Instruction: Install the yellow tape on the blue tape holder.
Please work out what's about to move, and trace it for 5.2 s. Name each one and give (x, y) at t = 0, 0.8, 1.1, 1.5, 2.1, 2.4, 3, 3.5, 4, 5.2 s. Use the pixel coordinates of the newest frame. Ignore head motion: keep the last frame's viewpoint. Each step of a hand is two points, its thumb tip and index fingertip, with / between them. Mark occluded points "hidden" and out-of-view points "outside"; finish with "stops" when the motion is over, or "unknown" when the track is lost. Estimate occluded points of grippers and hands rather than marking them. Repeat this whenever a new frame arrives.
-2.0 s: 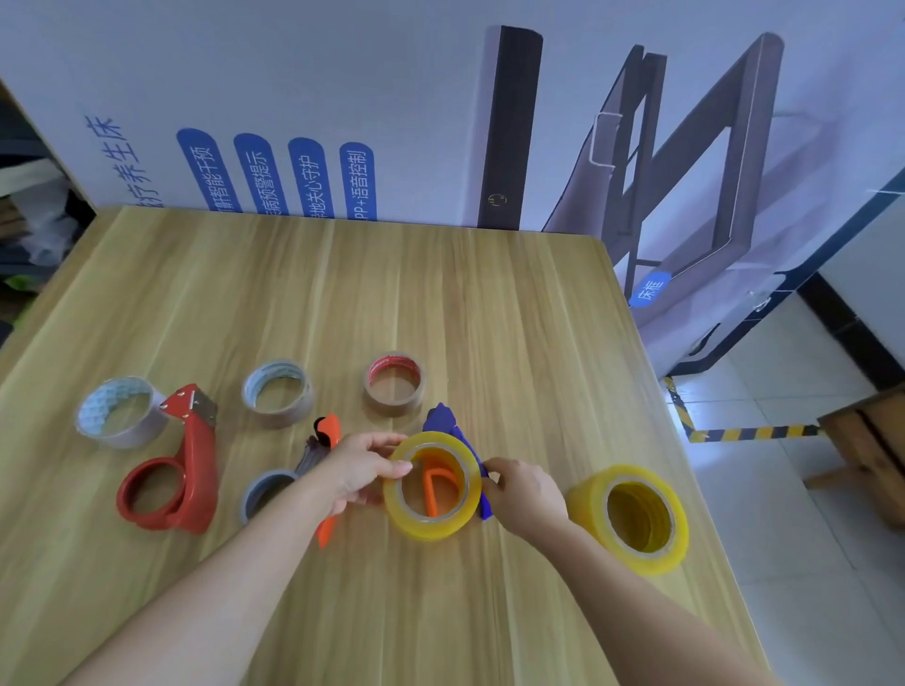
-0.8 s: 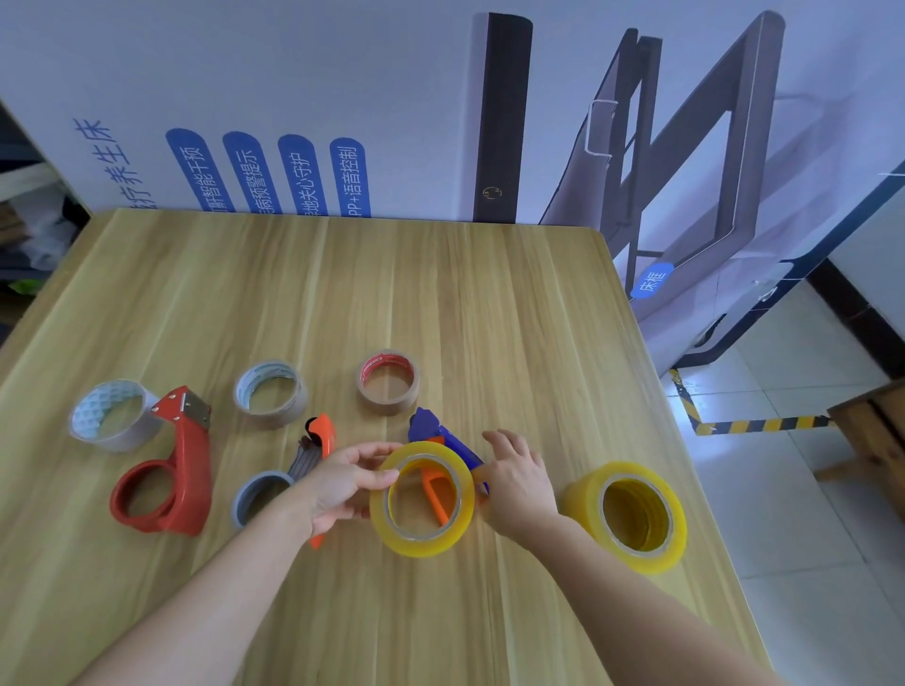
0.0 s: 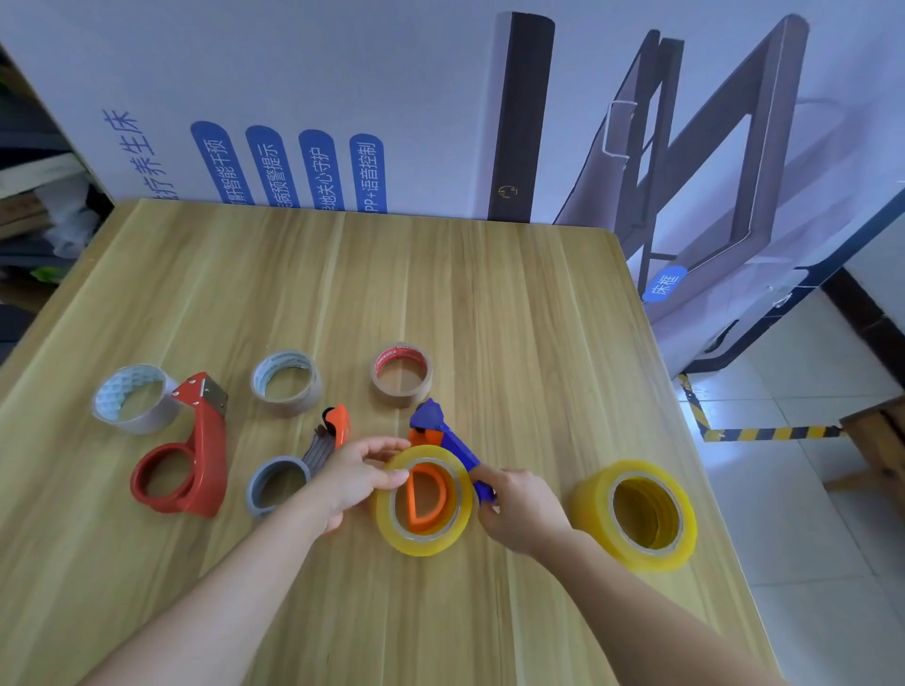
yellow tape roll: (423, 501) (406, 492) (414, 490) (403, 463) (405, 430) (382, 410) (410, 386) (388, 381) (362, 387) (362, 381)
blue tape dispenser with orange hub: (444, 453) (434, 449) (439, 450) (427, 425) (391, 370) (356, 339) (377, 316) (352, 306) (353, 288) (335, 278)
left hand: (408, 477)/(414, 445) (379, 463)/(379, 442) (373, 467)/(387, 456) (367, 438)/(401, 437) (371, 393)/(383, 407) (332, 311)/(332, 282) (356, 302)/(340, 233) (326, 289)/(299, 242) (321, 293)/(305, 219) (269, 239)/(270, 262)
right hand: (480, 498)/(466, 481) (390, 557)/(425, 512) (400, 535)/(422, 517) (402, 512)/(414, 494) (397, 450)/(386, 408) (378, 428)/(374, 378) (376, 371)/(401, 355) (371, 338)/(361, 334) (326, 385)/(331, 363) (317, 378)/(330, 370)

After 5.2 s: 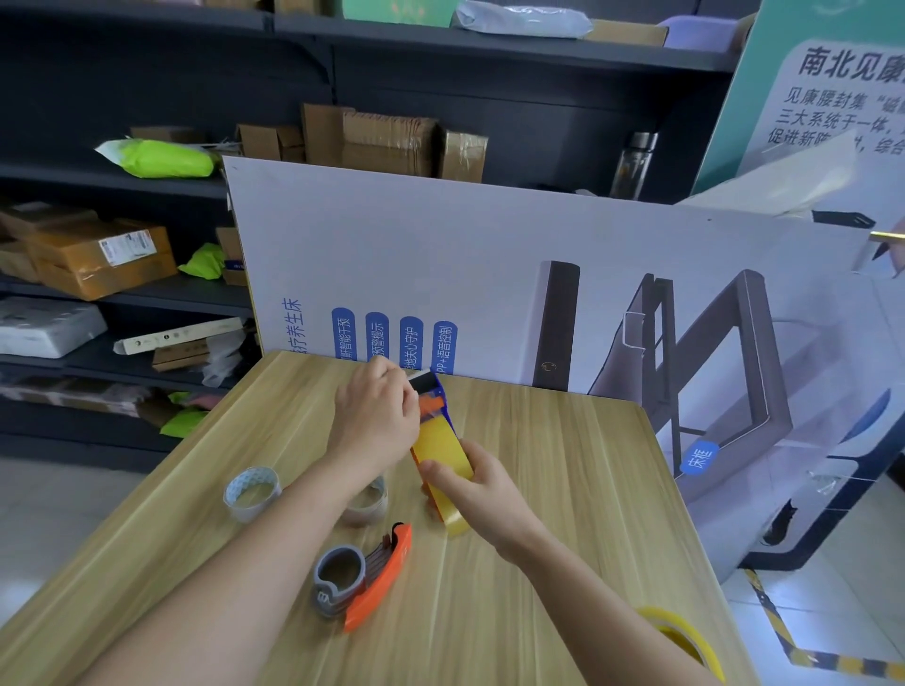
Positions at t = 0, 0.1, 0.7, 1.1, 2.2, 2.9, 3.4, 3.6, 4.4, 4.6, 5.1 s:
yellow tape roll: (445, 471) (446, 472) (437, 477) (432, 483) (404, 499) (414, 498) (406, 506) (408, 511) (425, 500) (433, 483) (438, 468)
blue tape dispenser with orange hub: (430, 412) (431, 412) (423, 418) (408, 425) (391, 440) (384, 436) (377, 442) (379, 444) (395, 437) (402, 420) (405, 409)
left hand: (406, 385)/(404, 397) (414, 384)/(410, 398) (411, 388)/(399, 403) (412, 380)/(398, 394) (376, 346)/(372, 365) (376, 322)/(367, 344) (352, 320)/(346, 341) (357, 338)/(349, 357) (369, 306)/(359, 324) (374, 276)/(362, 294) (362, 245)/(353, 266)
right hand: (422, 463)/(426, 463) (423, 466)/(429, 466) (416, 480)/(420, 471) (414, 496)/(414, 484) (370, 540)/(379, 499) (387, 462)/(389, 496) (383, 479)/(386, 507) (384, 481)/(384, 505) (402, 464)/(399, 498) (416, 458)/(410, 486) (419, 470)/(414, 475)

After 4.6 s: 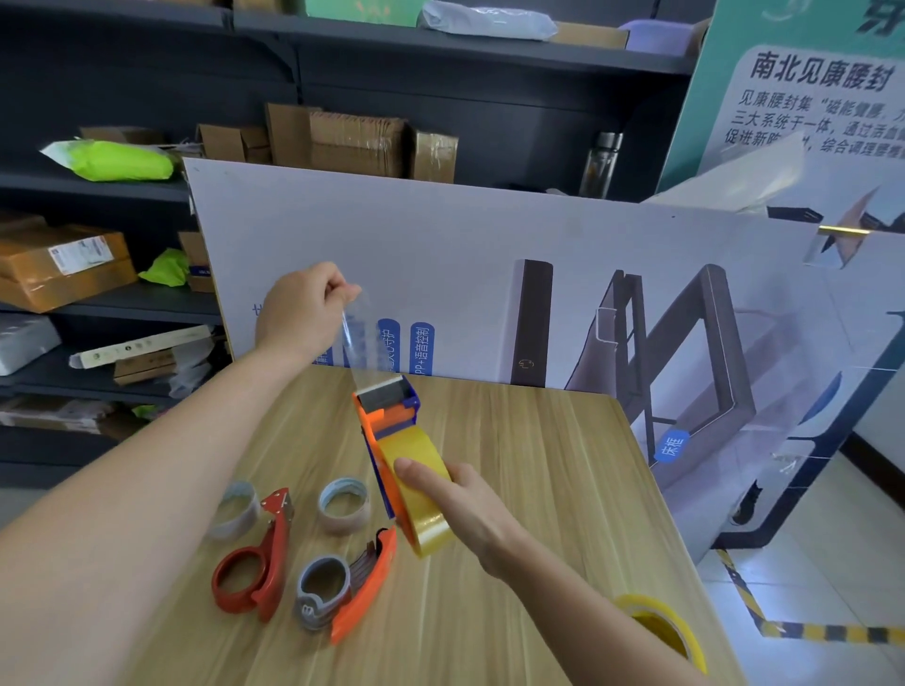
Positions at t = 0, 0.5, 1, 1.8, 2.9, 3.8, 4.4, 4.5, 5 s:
yellow tape roll: (417, 488) (421, 473) (422, 485) (445, 482) (497, 614) outside outside outside outside
blue tape dispenser with orange hub: (383, 426) (384, 415) (381, 421) (419, 446) (472, 568) outside outside outside outside
left hand: (349, 280)/(337, 299) (336, 249)/(326, 270) (329, 276)/(323, 297) (414, 448)/(425, 443) (459, 613)/(477, 602) outside outside outside outside
right hand: (400, 464)/(394, 492) (403, 476)/(397, 481) (406, 491)/(401, 488) (443, 437)/(435, 447) (490, 561)/(481, 579) outside outside outside outside

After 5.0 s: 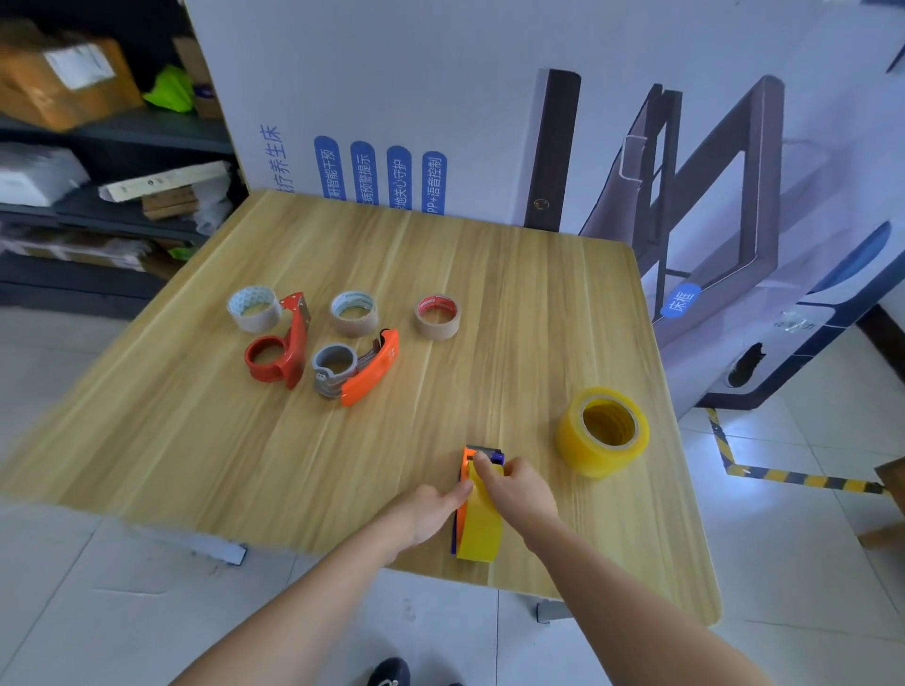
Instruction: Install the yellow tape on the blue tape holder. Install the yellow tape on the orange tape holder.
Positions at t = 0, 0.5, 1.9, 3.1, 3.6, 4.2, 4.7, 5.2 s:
yellow tape roll: (607, 424) (607, 424) (607, 424) (580, 352) (476, 297) (385, 254) (348, 231) (347, 225)
left hand: (469, 477)/(452, 512) (358, 418)/(351, 414) (436, 325)/(444, 324) (581, 348)/(577, 317) (475, 251)/(472, 287) (361, 214)/(374, 232) (335, 239)/(353, 236) (312, 191)/(345, 167)
right hand: (478, 449)/(496, 482) (438, 407)/(452, 387) (501, 356)/(520, 345) (596, 338)/(585, 360) (478, 274)/(467, 272) (384, 220)/(370, 230) (330, 215)/(319, 212) (340, 204)/(325, 199)

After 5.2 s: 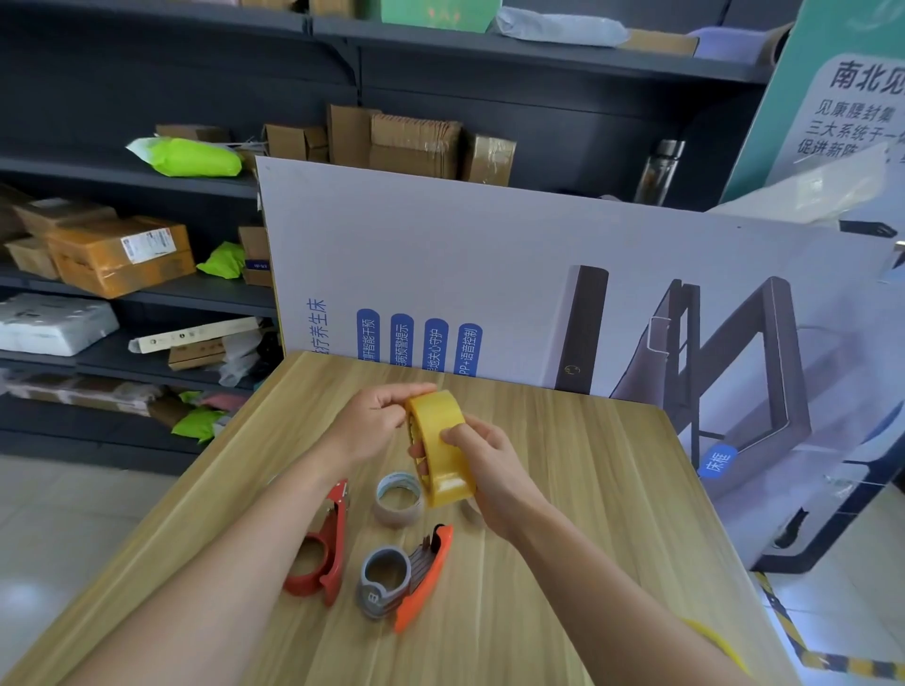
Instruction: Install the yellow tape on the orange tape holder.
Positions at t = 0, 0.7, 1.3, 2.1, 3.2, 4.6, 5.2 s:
yellow tape roll: (440, 447) (445, 456) (433, 447) (451, 523) (420, 494) (436, 566) (448, 545)
orange and grey tape dispenser: (407, 577) (407, 577) (407, 577) (407, 577) (407, 577) (430, 544) (418, 556)
left hand: (405, 412)/(439, 388) (427, 430)/(442, 392) (425, 394)/(431, 396) (421, 467)/(438, 460) (366, 483)/(368, 489) (414, 517)/(416, 538) (421, 506)/(425, 523)
right hand: (442, 434)/(421, 425) (447, 437)/(435, 429) (435, 468)/(414, 429) (464, 475)/(448, 475) (408, 530)/(408, 496) (402, 605)/(423, 590) (423, 591)/(435, 573)

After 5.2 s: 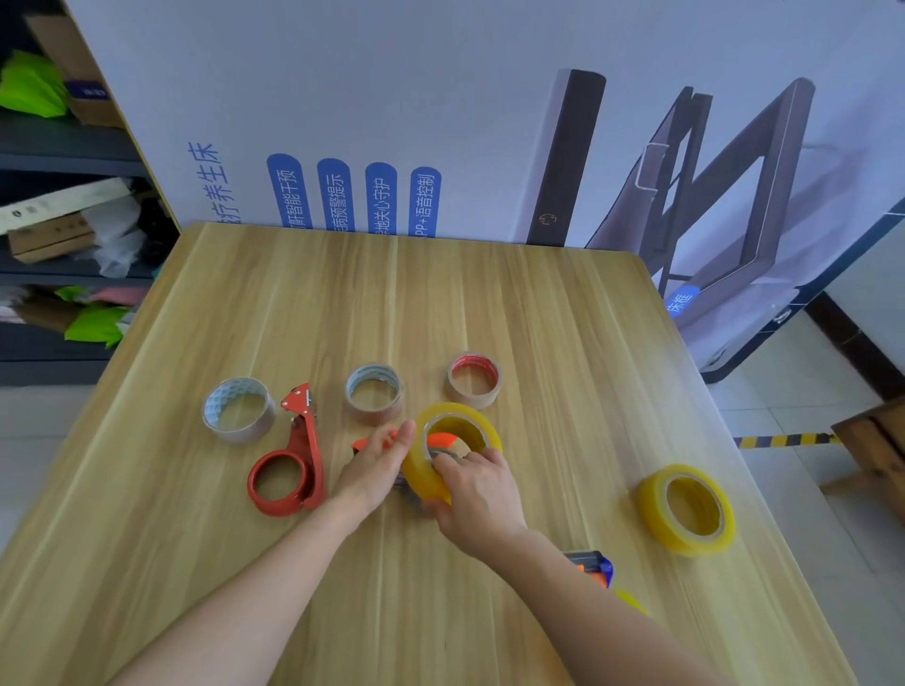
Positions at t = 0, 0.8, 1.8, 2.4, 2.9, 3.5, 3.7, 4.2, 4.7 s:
yellow tape roll: (451, 450) (453, 475) (435, 501) (426, 490) (395, 466) (375, 398) (369, 378) (367, 358) (368, 355)
orange and grey tape dispenser: (413, 458) (413, 450) (410, 463) (400, 461) (378, 409) (354, 328) (348, 301) (325, 279) (294, 296)
left hand: (413, 413)/(413, 422) (447, 475)/(423, 448) (411, 468)/(405, 443) (371, 480)/(373, 472) (350, 436)/(345, 418) (342, 335)/(348, 292) (336, 314)/(334, 305) (331, 250)/(322, 273) (338, 215)/(330, 232)
right hand: (426, 496)/(436, 474) (461, 477)/(476, 465) (477, 483)/(460, 477) (396, 507)/(431, 520) (384, 480)/(412, 480) (341, 387)/(347, 390) (336, 371)/(344, 372) (308, 331)/(341, 353) (317, 360)/(328, 352)

